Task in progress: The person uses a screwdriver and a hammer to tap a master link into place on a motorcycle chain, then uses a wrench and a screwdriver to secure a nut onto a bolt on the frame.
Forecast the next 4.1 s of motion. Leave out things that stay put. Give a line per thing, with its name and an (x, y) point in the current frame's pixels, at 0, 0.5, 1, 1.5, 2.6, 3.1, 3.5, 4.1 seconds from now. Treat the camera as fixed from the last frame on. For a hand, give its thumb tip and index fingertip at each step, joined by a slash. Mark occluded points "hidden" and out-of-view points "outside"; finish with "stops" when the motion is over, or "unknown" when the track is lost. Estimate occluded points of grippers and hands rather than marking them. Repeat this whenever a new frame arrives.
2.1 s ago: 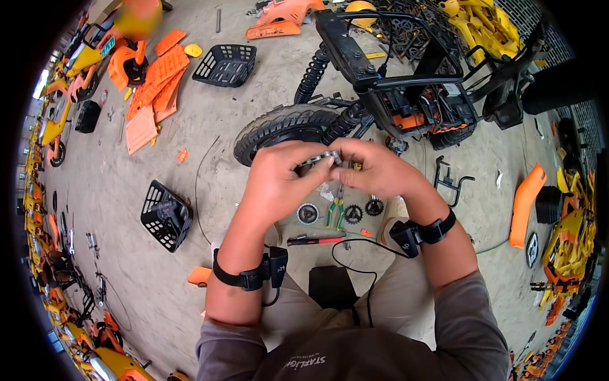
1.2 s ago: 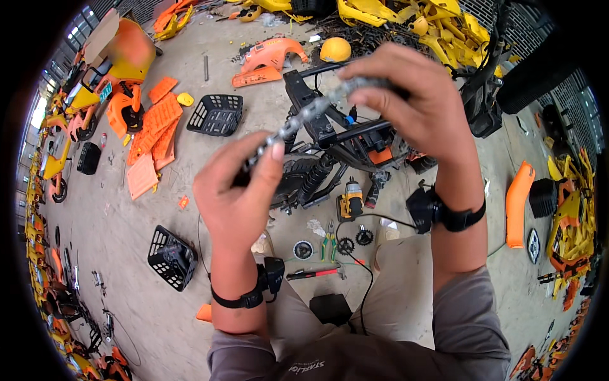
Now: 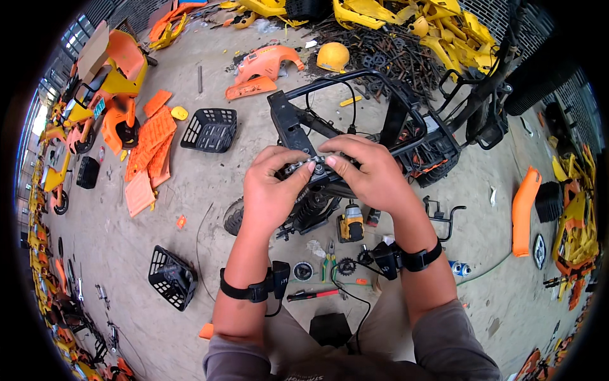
metal roller chain: (317, 159) (311, 161) (312, 163) (310, 163) (299, 167) (302, 164) (295, 182) (303, 167)
left hand: (311, 168)/(304, 158) (311, 171)/(307, 162) (303, 173)/(301, 162) (295, 173)/(292, 163) (284, 178)/(274, 155) (191, 225)/(179, 208) (178, 339)/(180, 337) (200, 357)/(204, 358)
right hand: (331, 159)/(326, 148) (324, 162)/(320, 154) (328, 161)/(323, 154) (330, 161)/(326, 153) (322, 176)/(316, 156) (323, 174)/(322, 142) (313, 176)/(310, 145) (321, 164)/(318, 134)

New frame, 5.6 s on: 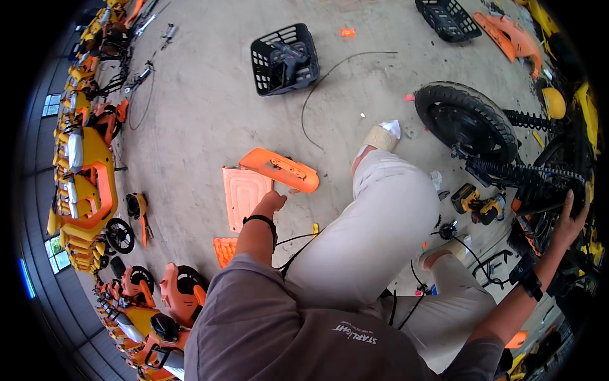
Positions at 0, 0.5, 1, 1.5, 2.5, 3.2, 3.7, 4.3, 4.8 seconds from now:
metal roller chain: (542, 170) (542, 187) (547, 193) (549, 185) (554, 158) (555, 163) stops
long black-handled screwdriver: hidden hidden (256, 171) (272, 124) (558, 178) (490, 155) (498, 147) (500, 142) (492, 157)
oblong orange plastic cover: (280, 170) (274, 141) (277, 227) stops
left hand: (284, 204)/(279, 207) (297, 156)/(294, 153) (285, 167)/(281, 166) (277, 127)/(271, 124) (578, 152)/(561, 117) (519, 143)/(508, 126) (518, 130)/(505, 115) (515, 139)/(505, 117) (511, 148)/(504, 120)
right hand: (573, 191)/(585, 185) (581, 211)/(591, 207) (586, 222)/(594, 220) unknown

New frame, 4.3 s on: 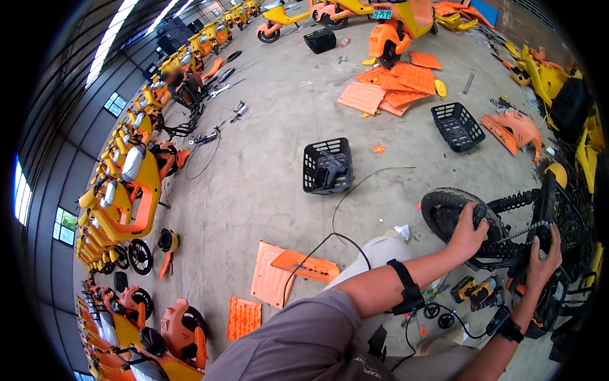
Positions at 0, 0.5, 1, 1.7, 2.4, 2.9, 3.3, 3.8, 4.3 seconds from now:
metal roller chain: (530, 228) (532, 227) (534, 226) (530, 226) (533, 214) (536, 224) stops
long black-handled screwdriver: (474, 225) (469, 238) (470, 239) (486, 224) (500, 203) (537, 162) (543, 153) (533, 153) (543, 159)
left hand: (485, 219)/(478, 204) (483, 227)/(478, 207) (484, 228)/(481, 209) (487, 228)/(482, 210) (496, 176)/(494, 150) (525, 118)/(527, 93) (540, 110)/(540, 94) (533, 103)/(531, 92) (547, 114)/(544, 106)
right hand: (542, 240)/(553, 226) (542, 239)/(553, 226) (541, 239)/(554, 225) (538, 236)/(552, 221) (529, 236)/(544, 220) (528, 243)/(543, 228) stops

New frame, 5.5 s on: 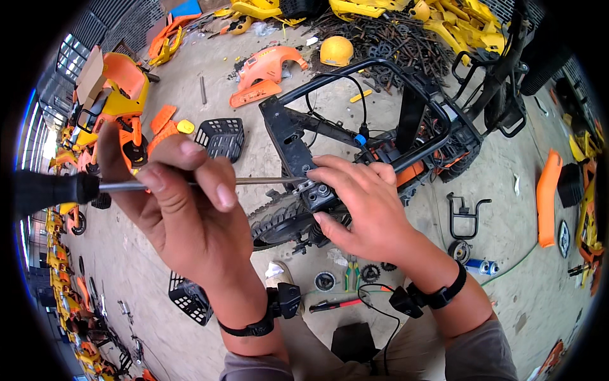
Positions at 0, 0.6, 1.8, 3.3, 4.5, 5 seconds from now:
long black-handled screwdriver: (152, 185) (176, 177) (181, 178) (209, 124) (199, 134) (210, 143)
left hand: (142, 185)/(114, 122) (156, 175)/(127, 102) (167, 174)/(135, 97) (198, 103)/(206, 76) (179, 120)/(180, 87) (181, 114)/(194, 131)
right hand: (327, 216)/(319, 174) (327, 218)/(320, 170) (328, 217)/(319, 172) (325, 206)/(321, 170) (333, 188)/(323, 175) (330, 187)/(320, 173)

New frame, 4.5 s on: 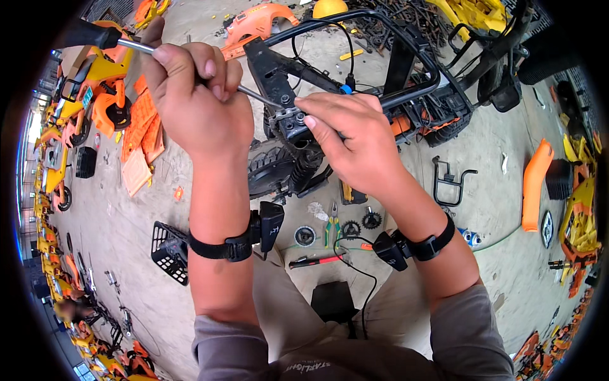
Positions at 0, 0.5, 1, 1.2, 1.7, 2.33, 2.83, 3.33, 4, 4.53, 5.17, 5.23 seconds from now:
long black-handled screwdriver: (181, 60) (190, 68) (194, 57) (201, 50) (189, 59) (184, 62) (185, 57) (195, 43) (175, 45) (152, 94) (171, 43) (176, 37)
left hand: (162, 45)/(167, 19) (165, 41)/(176, 56) (169, 33)/(183, 37) (179, 22)/(191, 6) (161, 39)/(172, 12) (165, 44)/(170, 19) (176, 37)/(190, 18) (195, 26)/(200, 4) (179, 33)/(181, 12) (152, 80)/(171, 65) (188, 35)/(213, 34) (192, 30)/(218, 32)

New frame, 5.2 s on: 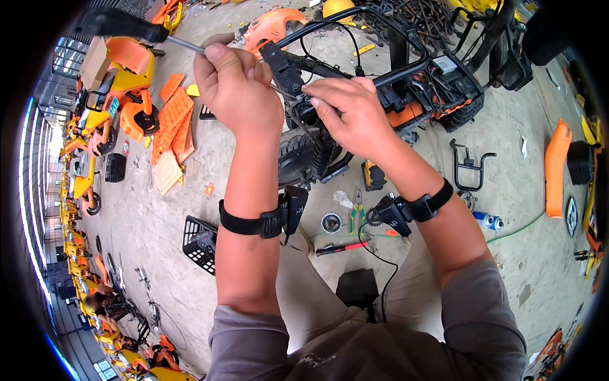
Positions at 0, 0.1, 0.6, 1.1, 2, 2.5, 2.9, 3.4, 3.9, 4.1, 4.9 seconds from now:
metal roller chain: (297, 99) (297, 100) (302, 110) (302, 110) (302, 110) (302, 110) (302, 110) hidden hidden hidden hidden
long black-handled screwdriver: (200, 50) (203, 46) (215, 39) (218, 42) (226, 48) (232, 23) (246, 17) (262, 11) (274, 10) (264, 12) (239, 24)
red-handled claw hammer: (344, 248) (344, 248) (344, 248) (344, 248) (344, 251) (365, 221) (471, 274) hidden hidden hidden hidden
left hand: (212, 43)/(231, 42) (215, 40)/(234, 40) (227, 31)/(246, 28) (244, 12)/(258, 12) (217, 28)/(239, 20) (247, 24)/(263, 20) (264, 27)/(274, 20) (280, 28)/(293, 22) (288, 30)/(298, 24) (282, 29)/(294, 23) (260, 34)/(275, 26)
right hand: (317, 102)/(310, 92) (318, 102)/(308, 90) (324, 94)/(322, 73) (419, 110)/(419, 117) (351, 245)/(355, 247) (367, 198)/(366, 200) (447, 169)/(438, 162) unknown

